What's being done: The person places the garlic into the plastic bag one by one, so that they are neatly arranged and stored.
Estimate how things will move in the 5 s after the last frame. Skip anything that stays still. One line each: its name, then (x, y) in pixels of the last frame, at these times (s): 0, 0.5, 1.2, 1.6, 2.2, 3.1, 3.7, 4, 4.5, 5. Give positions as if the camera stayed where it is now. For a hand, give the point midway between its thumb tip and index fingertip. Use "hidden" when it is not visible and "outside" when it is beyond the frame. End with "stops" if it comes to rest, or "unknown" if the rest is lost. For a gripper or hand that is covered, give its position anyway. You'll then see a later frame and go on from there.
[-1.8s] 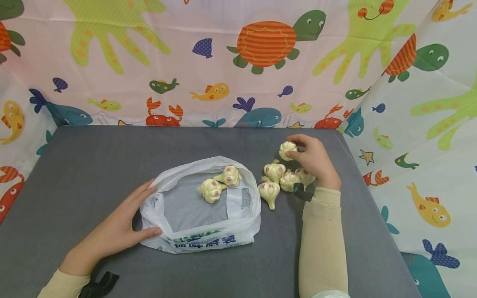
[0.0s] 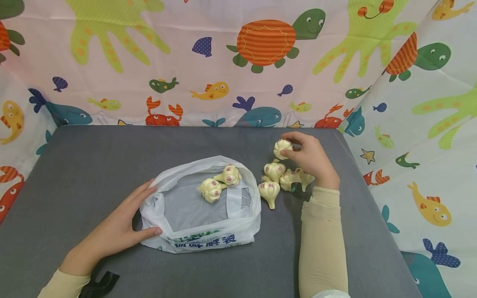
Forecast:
garlic bulb: (282, 149) (281, 149) (280, 149) (277, 150) (275, 150) (271, 150) (267, 151) (266, 150) (260, 152) (255, 153)
right hand: (282, 145) (281, 146) (279, 146) (276, 146) (274, 146) (270, 146) (266, 147) (265, 147) (258, 148) (253, 150)

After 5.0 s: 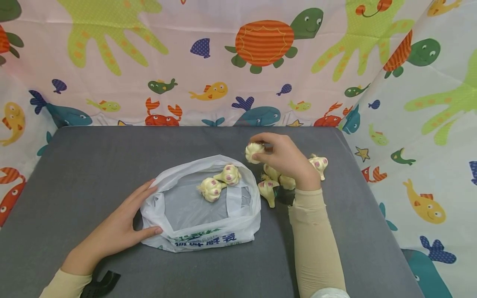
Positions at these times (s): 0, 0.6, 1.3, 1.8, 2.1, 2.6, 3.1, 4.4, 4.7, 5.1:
garlic bulb: (254, 152) (247, 154) (239, 161) (235, 165) (230, 167) (224, 171) (220, 174) (219, 179) stops
right hand: (253, 150) (245, 152) (237, 160) (233, 163) (228, 165) (222, 169) (218, 172) stops

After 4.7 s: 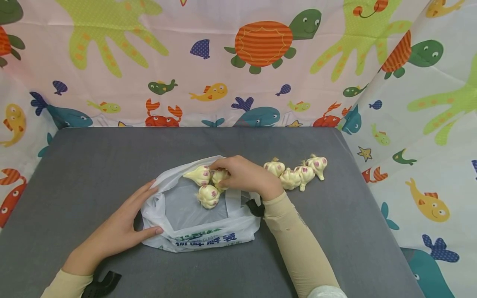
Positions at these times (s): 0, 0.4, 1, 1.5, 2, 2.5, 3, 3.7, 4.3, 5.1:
right hand: (216, 178) (218, 176) (220, 166) (236, 164) (250, 165) (256, 170) (261, 178) (264, 186) (264, 188) (268, 186)

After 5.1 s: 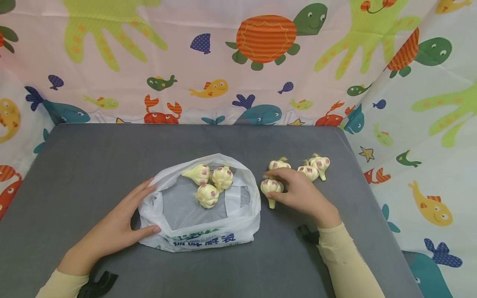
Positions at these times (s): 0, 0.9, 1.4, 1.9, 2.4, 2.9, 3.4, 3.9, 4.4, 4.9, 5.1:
garlic bulb: (271, 189) (273, 182) (270, 178) (260, 175) (243, 181) (240, 183) (238, 186) stops
right hand: (268, 185) (270, 180) (267, 175) (257, 173) (241, 179) (237, 181) (235, 182) stops

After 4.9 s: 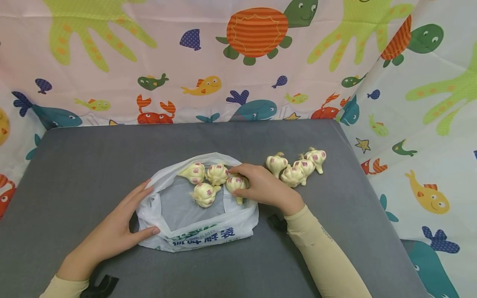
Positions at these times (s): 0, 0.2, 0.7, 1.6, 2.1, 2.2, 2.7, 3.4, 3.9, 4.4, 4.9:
right hand: (232, 183) (232, 183) (232, 182) (242, 167) (248, 161) (249, 161) (252, 159) (262, 156) (267, 156) stops

